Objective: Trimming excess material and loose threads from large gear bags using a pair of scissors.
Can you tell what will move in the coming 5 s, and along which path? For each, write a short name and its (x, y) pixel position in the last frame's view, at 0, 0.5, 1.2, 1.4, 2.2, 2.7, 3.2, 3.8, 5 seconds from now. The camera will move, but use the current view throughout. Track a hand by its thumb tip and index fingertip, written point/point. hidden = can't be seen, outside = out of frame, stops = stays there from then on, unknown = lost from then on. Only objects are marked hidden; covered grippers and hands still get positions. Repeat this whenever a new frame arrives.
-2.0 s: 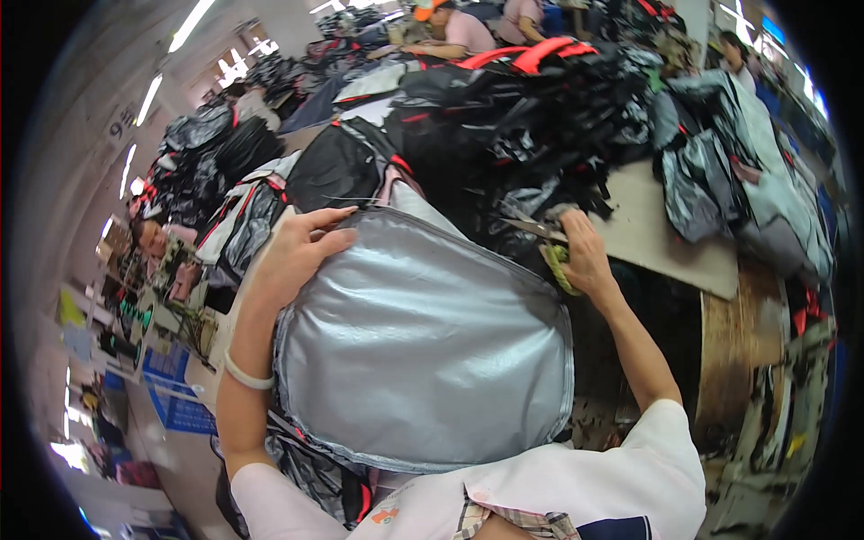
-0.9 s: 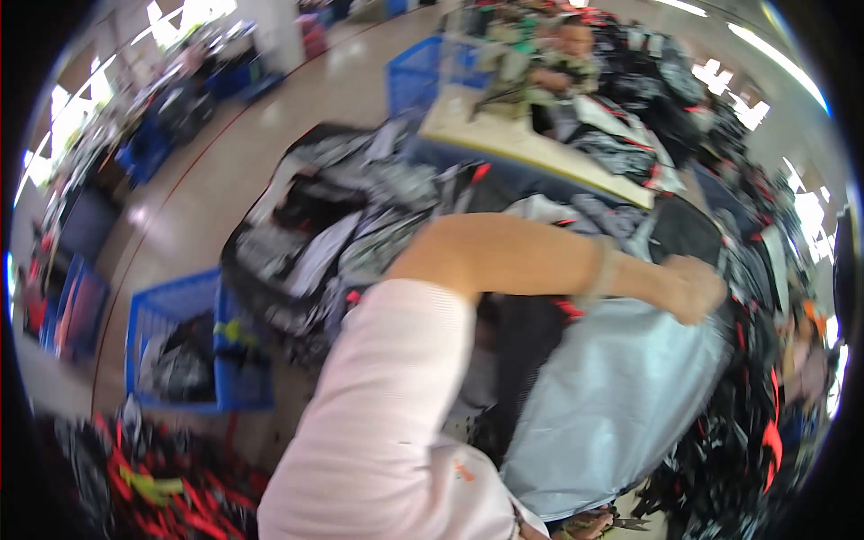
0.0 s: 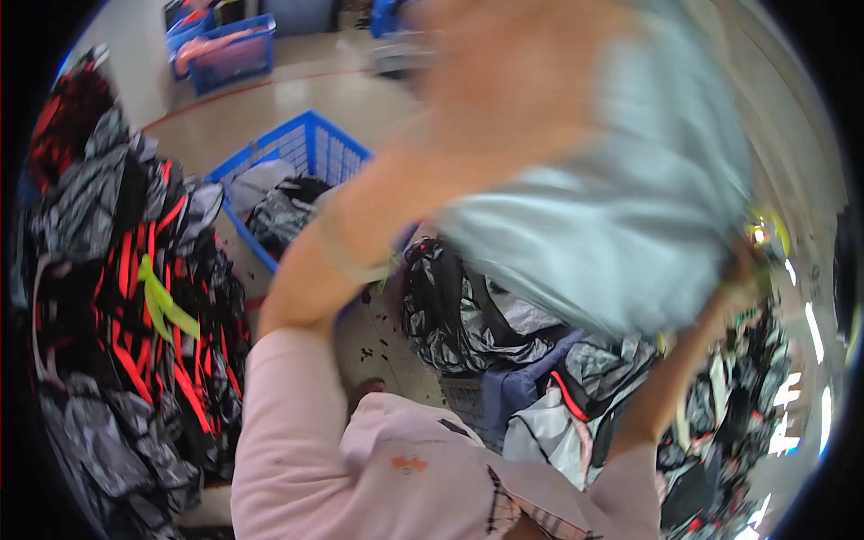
scissors with green-wrapped handles: (759, 243) (652, 365) outside outside (673, 509) (633, 487) outside (655, 479) outside
silver and black gear bag: (614, 202) (413, 212) hidden hidden hidden hidden hidden hidden hidden
silver and black gear bag: (681, 488) (681, 488) (639, 484) (642, 498) (613, 361) (650, 371) (640, 480) (619, 468) (614, 462)
left hand: (620, 48)/(627, 39) (459, 310)/(453, 304) (661, 473)/(652, 464) (678, 478)/(671, 471) (599, 243)/(600, 240) (730, 277)/(730, 275) (724, 456)/(738, 457) (622, 428)/(640, 398) (704, 520)/(710, 515)
right hand: (718, 230)/(721, 218) (648, 351)/(650, 356) outside outside (679, 498)/(677, 501) (635, 471)/(638, 481) outside (643, 482)/(646, 489) outside

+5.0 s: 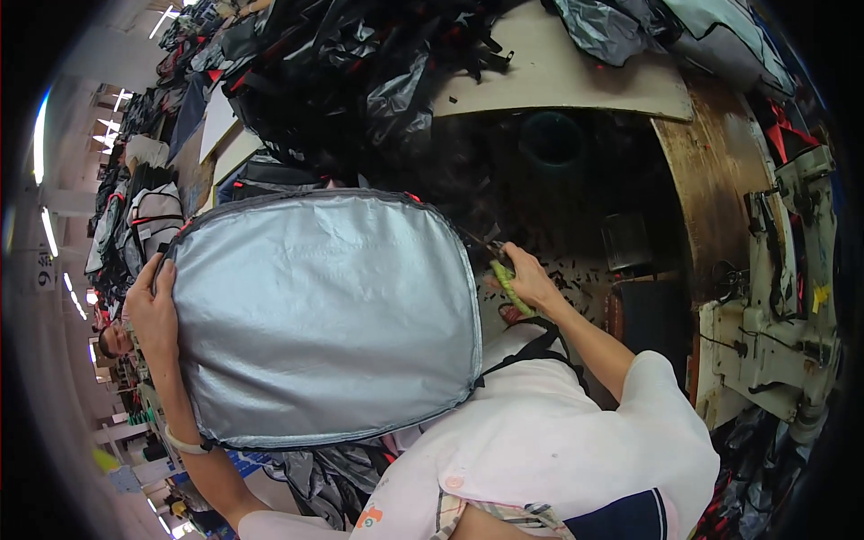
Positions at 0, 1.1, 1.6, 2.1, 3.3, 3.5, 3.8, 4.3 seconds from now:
scissors with green-wrapped handles: (497, 259) (499, 238) (484, 226) (472, 203) (289, 192) (294, 189) (276, 185) (257, 199)
silver and black gear bag: (324, 317) (331, 334) (332, 322) (317, 316) (308, 324) (309, 323) (305, 321) (302, 327)
left hand: (167, 264)/(158, 253) (169, 288)/(160, 276) (176, 276)/(169, 268) (193, 264)/(191, 257) (204, 270)/(213, 261) (206, 266)/(214, 256) (208, 270)/(213, 252) (210, 274)/(217, 252)
right hand: (486, 279)/(502, 259) (500, 249)/(511, 238) (486, 235)/(498, 223) (470, 210)/(476, 195) (299, 196)/(298, 176) (303, 195)/(304, 178) (287, 191)/(278, 171) (266, 201)/(261, 183)

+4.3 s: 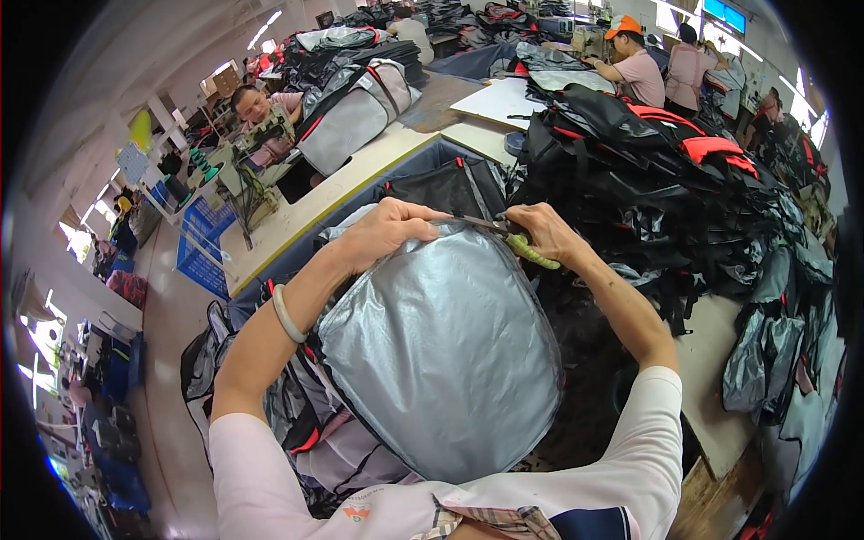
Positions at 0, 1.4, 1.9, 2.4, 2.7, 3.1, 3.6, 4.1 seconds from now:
scissors with green-wrapped handles: (505, 229) (415, 239) (569, 492) (573, 454) (553, 455) (553, 443) (580, 359) (516, 251)
silver and black gear bag: (439, 348) (263, 461) (356, 470) (408, 454) (410, 403) (413, 402) (408, 400) (400, 392)
left hand: (435, 233)/(452, 225) (292, 399)/(257, 301) (416, 265)/(415, 234) (264, 334)/(264, 322) (267, 311)/(270, 302) (271, 314)/(275, 305) (290, 326)/(297, 311) (304, 329)/(311, 316)
right hand: (509, 241)/(519, 224) (402, 282)/(406, 249) (554, 476)/(557, 474) (542, 452)/(550, 455) (538, 459)/(556, 460) (546, 451)/(560, 451) (570, 373)/(597, 355) (541, 276)/(540, 246)

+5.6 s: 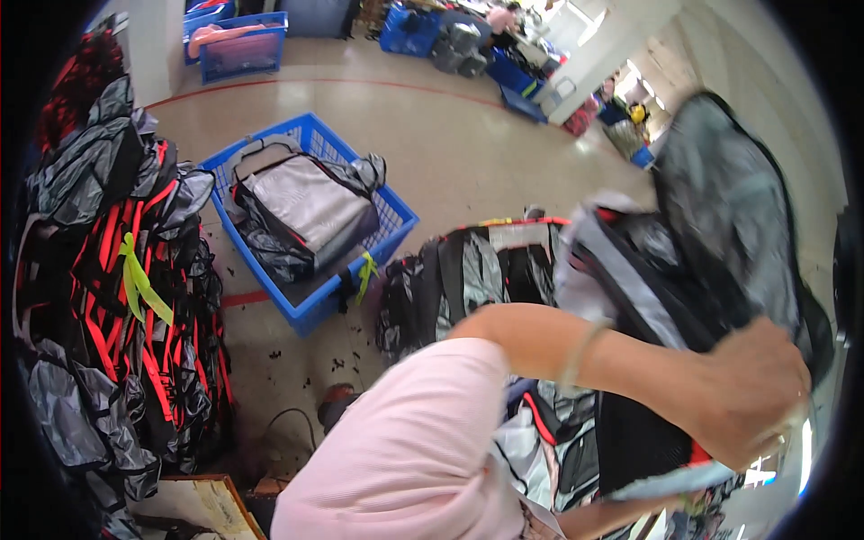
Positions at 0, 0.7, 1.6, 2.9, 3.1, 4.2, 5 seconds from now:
scissors with green-wrapped handles: hidden (591, 467) outside outside outside outside outside
silver and black gear bag: (689, 310) (412, 199) hidden hidden hidden hidden hidden
silver and black gear bag: (547, 439) (592, 442) (589, 431) (585, 441) (583, 442) (588, 517) outside
left hand: (750, 431)/(754, 415) (447, 318)/(445, 324) (660, 412)/(659, 401) (545, 433)/(556, 415) (549, 434)/(557, 416) outside/(712, 536) outside
right hand: (692, 419)/(687, 412) (598, 452)/(594, 456) outside outside outside outside outside

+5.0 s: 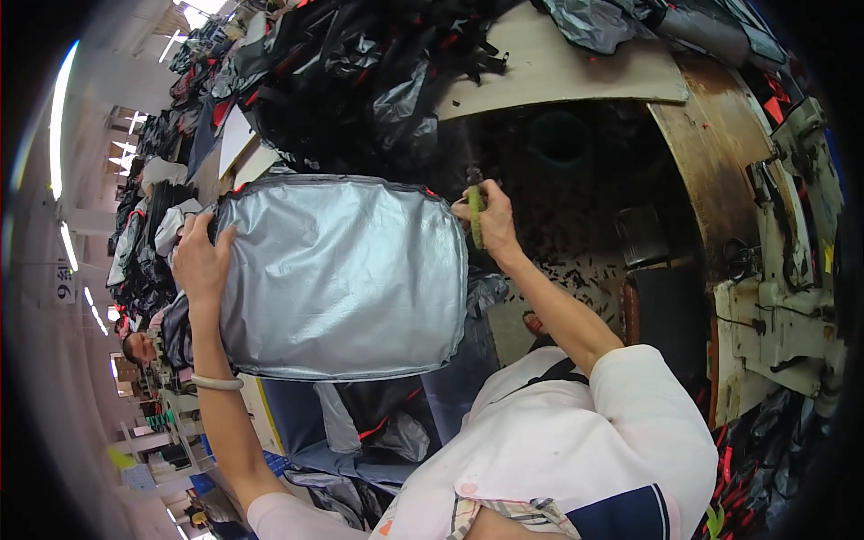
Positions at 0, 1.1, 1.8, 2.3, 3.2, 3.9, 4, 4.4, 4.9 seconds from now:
scissors with green-wrapped handles: (474, 192) (501, 233) (479, 214) (470, 213) (297, 186) (296, 188) (297, 179) (270, 194) (263, 217)
silver and black gear bag: (344, 277) (347, 294) (348, 295) (346, 292) (324, 295) (318, 294) (318, 291) (318, 308) (319, 330)
left hand: (230, 232)/(208, 216) (218, 241)/(207, 244) (215, 243)/(211, 252) (221, 238)/(212, 251) (228, 254)/(232, 258) (232, 243)/(234, 248) (231, 243)/(234, 241) (241, 274)/(240, 250) (244, 295)/(240, 268)
right hand: (458, 208)/(473, 200) (503, 252)/(516, 242) (491, 223)/(491, 208) (483, 217)/(488, 214) (317, 186)/(302, 165) (305, 180)/(302, 169) (305, 173)/(303, 162) (283, 194)/(264, 177) (275, 211)/(260, 196)

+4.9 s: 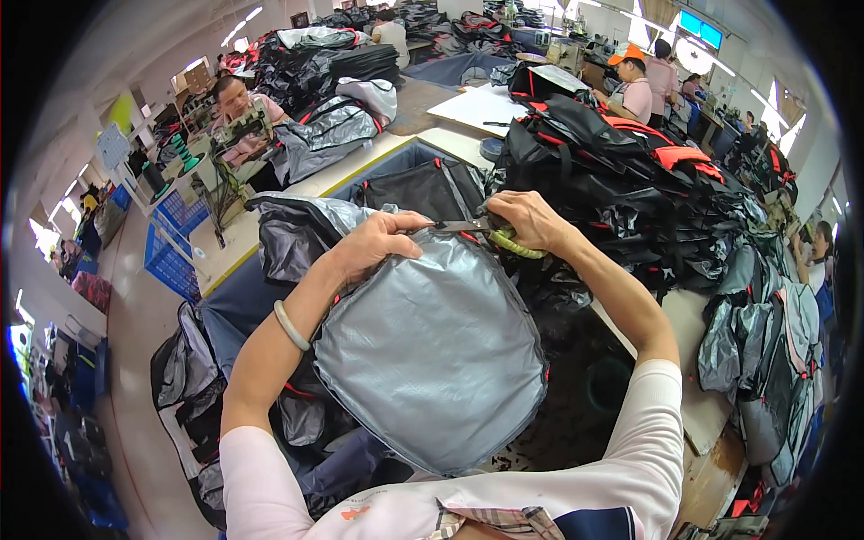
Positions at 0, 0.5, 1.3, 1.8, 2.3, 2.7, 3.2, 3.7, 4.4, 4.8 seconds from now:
scissors with green-wrapped handles: (483, 227) (603, 334) (439, 282) (546, 453) (533, 424) (508, 420) (511, 418) (465, 250) (464, 251) (473, 274)
silver and black gear bag: (429, 348) (432, 333) (386, 412) (424, 351) (403, 392) (392, 386) (394, 376) (380, 369) (378, 375) (375, 378)
left hand: (420, 254)/(437, 232) (419, 228)/(418, 223) (347, 323)/(350, 271) (417, 173)/(392, 171) (272, 311)/(253, 326) (263, 301)/(252, 318) (270, 297)/(260, 311) (274, 307)/(267, 318) (280, 309)/(273, 321) (295, 310)/(286, 319)
right hand: (495, 237)/(501, 215) (571, 332)/(588, 337) (414, 309)/(428, 285) (516, 452)/(532, 451) (517, 427)/(533, 431) (503, 427)/(520, 423) (505, 413)/(516, 412) (474, 267)/(487, 242) (469, 264)/(479, 240) (471, 282)/(492, 271)

